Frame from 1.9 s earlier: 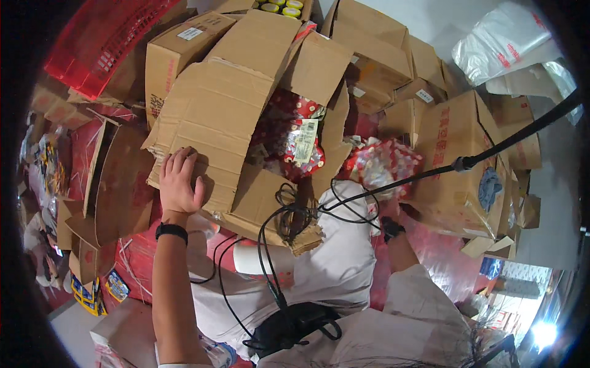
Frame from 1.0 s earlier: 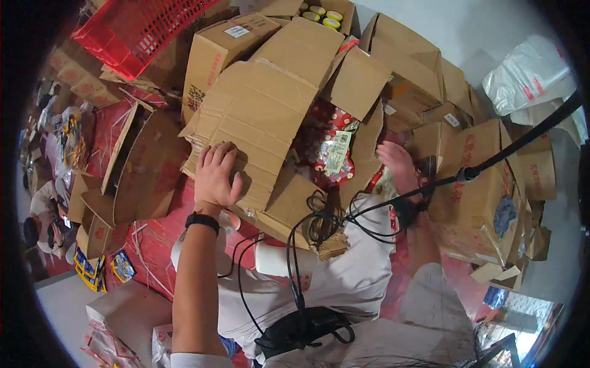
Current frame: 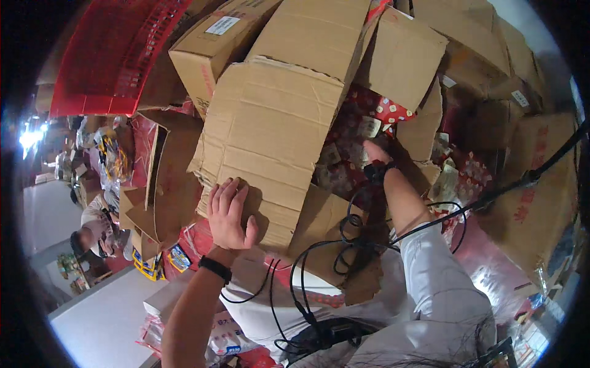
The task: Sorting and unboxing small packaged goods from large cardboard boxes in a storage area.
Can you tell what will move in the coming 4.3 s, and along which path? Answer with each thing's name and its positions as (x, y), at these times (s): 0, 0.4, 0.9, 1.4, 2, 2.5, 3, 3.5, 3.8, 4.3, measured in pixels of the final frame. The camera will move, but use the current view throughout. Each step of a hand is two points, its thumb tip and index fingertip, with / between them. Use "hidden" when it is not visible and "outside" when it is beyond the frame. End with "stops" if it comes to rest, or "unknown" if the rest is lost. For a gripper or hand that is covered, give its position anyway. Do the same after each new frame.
bunch of red patterned snack packets: (361, 143) (357, 143) (360, 144) (362, 144) (358, 140) (357, 137) (358, 130) (352, 135) (355, 139) (420, 153)
right hand: (358, 147)/(362, 141) (362, 148)/(363, 146) (371, 137)/(376, 134) (379, 132)/(383, 133) (371, 146)/(372, 139) (364, 143)/(366, 139) (353, 140)/(348, 143) (357, 163)/(358, 163) (354, 158)/(356, 157) (425, 148)/(426, 132)

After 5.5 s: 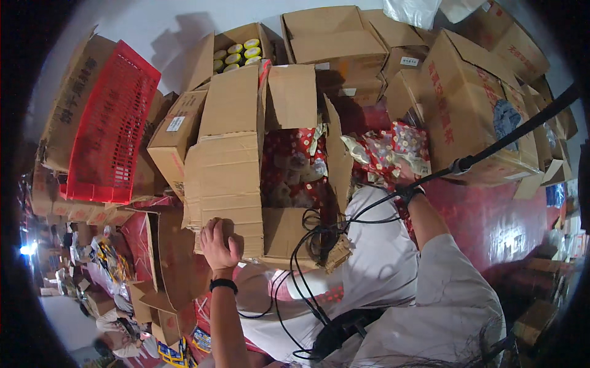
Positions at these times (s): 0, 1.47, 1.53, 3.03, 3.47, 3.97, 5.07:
bunch of red patterned snack packets: (392, 152) (368, 146) (368, 146) (368, 146) hidden hidden hidden
bunch of red patterned snack packets: (302, 179) (301, 189) (301, 189) (299, 191) (331, 127) (394, 139) (387, 149)
right hand: (392, 158)/(390, 160) (300, 196)/(305, 190) (301, 197)/(306, 191) (302, 186)/(302, 188) (361, 141)/(358, 135) (418, 145)/(413, 142) (305, 155)/(316, 154)

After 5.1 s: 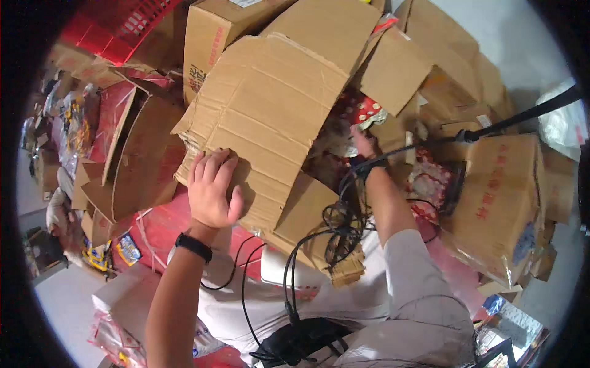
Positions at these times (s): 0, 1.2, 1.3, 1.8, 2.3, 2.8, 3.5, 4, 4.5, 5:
bunch of red patterned snack packets: (355, 120) (344, 126) (344, 127) (353, 120) (374, 131) (490, 159) (435, 178) stops
bunch of red patterned snack packets: hidden hidden hidden hidden hidden (355, 122) (355, 122) (355, 122) (349, 128) (343, 122)
left hand: (238, 189)/(232, 159) (223, 198)/(214, 167) (222, 198)/(214, 167) (229, 196)/(223, 164) (236, 186)/(232, 156) (240, 181)/(235, 155) (241, 182)/(235, 155) (237, 188)/(232, 159) (228, 197)/(223, 166) (228, 194)/(220, 165)
right hand: (349, 126)/(356, 131) (350, 117)/(350, 118) (350, 115)/(347, 121) (348, 109)/(348, 111) (373, 128)/(370, 128) (498, 168)/(494, 161) (423, 154)/(417, 146) (329, 134)/(335, 136) (332, 138)/(343, 140) (330, 129)/(338, 134)

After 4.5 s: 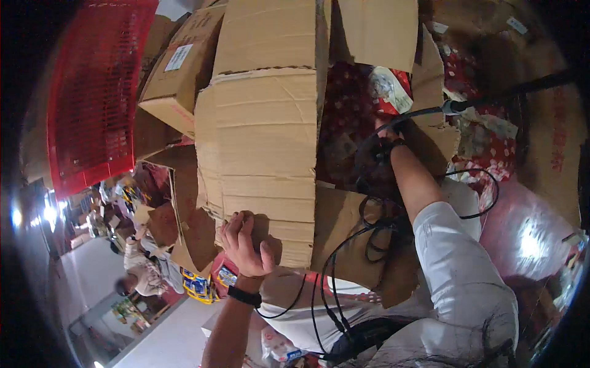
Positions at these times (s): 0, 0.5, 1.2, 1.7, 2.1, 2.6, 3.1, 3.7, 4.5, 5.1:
bunch of red patterned snack packets: (378, 97) (371, 92) (372, 91) (375, 91) (374, 92) (482, 84) (464, 72) stops
bunch of red patterned snack packets: hidden hidden hidden hidden hidden hidden (388, 133) (398, 112) (378, 102) (379, 103)
left hand: (265, 242)/(250, 218) (263, 240)/(246, 217) (264, 244)/(248, 220) (265, 239)/(250, 214) (267, 234)/(253, 210) (271, 225)/(256, 204) (272, 224)/(256, 205) (269, 233)/(253, 211) (262, 247)/(246, 224) (261, 251)/(243, 228)
right hand: (369, 112)/(383, 108) (362, 105)/(374, 105) (362, 105)/(370, 109) (350, 112)/(356, 121) (360, 106)/(364, 116) (513, 142)/(501, 114) (474, 163)/(464, 154) (390, 113)/(392, 113) (378, 118)/(379, 121) (378, 118)/(378, 121)

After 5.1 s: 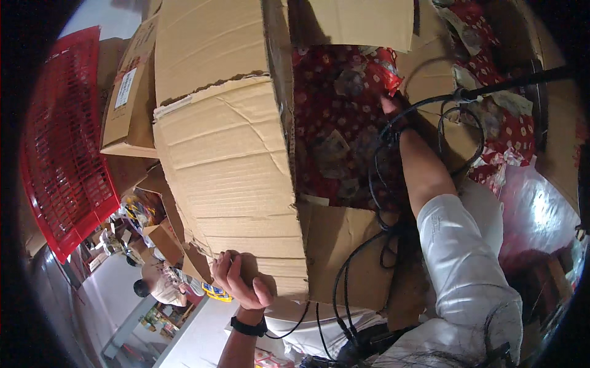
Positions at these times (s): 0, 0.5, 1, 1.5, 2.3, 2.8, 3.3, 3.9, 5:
bunch of red patterned snack packets: (373, 78) (365, 77) (352, 89) (526, 93) (479, 43) stops
left hand: (258, 279)/(236, 257) (258, 275)/(236, 252) (259, 262)/(238, 242) (258, 253)/(238, 237) (257, 263)/(237, 243) (264, 273)/(244, 251) (261, 278)/(241, 257) (258, 278)/(236, 256) (259, 265)/(239, 244)
right hand: (374, 96)/(375, 99) (359, 96)/(359, 99) (338, 69)/(329, 68) (575, 139)/(560, 128) (343, 99)/(348, 99) (361, 118)/(364, 116) (352, 117)/(356, 115) (335, 128)/(341, 127) (334, 132)/(347, 129)

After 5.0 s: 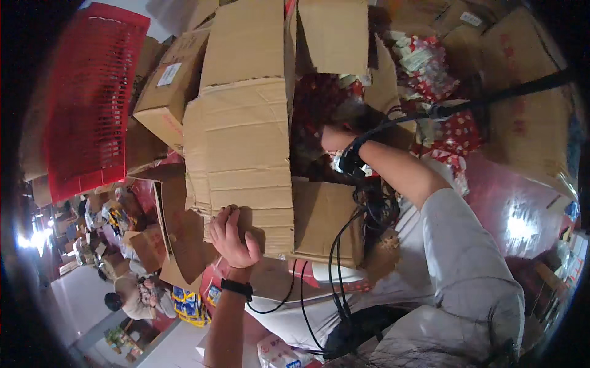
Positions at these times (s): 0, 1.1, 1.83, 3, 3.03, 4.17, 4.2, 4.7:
bunch of red patterned snack packets: (334, 147) (473, 81) (444, 97) (444, 97) (444, 97) (444, 97) (444, 97) hidden
bunch of red patterned snack packets: hidden hidden hidden (331, 161) (331, 162) (320, 130) (321, 126) (424, 91)
left hand: (249, 230)/(235, 210) (250, 222)/(233, 202) (249, 222)/(232, 202) (248, 243)/(230, 224) (248, 244)/(229, 225) (249, 235)/(232, 213) (249, 234)/(232, 213) (248, 221)/(233, 203)
right hand: (314, 143)/(324, 143) (496, 76)/(490, 75) (386, 89)/(378, 88) (331, 147)/(332, 145) (331, 147)/(332, 145) (325, 128)/(322, 119) (328, 127)/(323, 117) (479, 94)/(445, 78)

